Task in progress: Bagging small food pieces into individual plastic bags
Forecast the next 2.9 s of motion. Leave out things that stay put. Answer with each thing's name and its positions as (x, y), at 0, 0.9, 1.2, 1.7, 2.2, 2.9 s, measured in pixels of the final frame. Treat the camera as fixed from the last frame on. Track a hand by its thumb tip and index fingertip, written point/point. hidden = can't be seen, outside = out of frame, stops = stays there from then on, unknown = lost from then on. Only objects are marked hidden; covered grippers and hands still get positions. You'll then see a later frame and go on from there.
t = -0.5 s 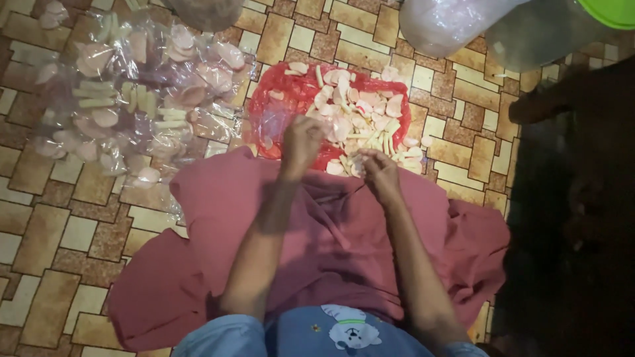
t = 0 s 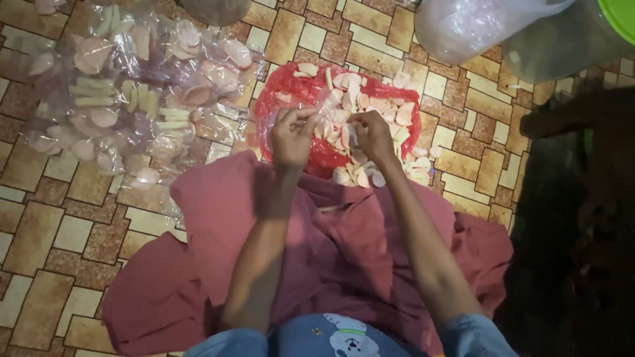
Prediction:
small clear plastic bag: (331, 113) (334, 113) (345, 135) (353, 177) stops
round pale pink cracker: hidden hidden (368, 156) (366, 171) (357, 175) (354, 166)
left hand: (318, 120)/(315, 111) (322, 122)/(323, 113) (336, 138)/(341, 132) (346, 173)/(350, 167) (350, 184)/(356, 170) (356, 177)/(359, 162)
right hand: (355, 123)/(351, 118) (349, 118)/(353, 113) (375, 160)/(376, 153) (374, 175)/(376, 167) (366, 181)/(368, 173) (367, 177)/(371, 175)

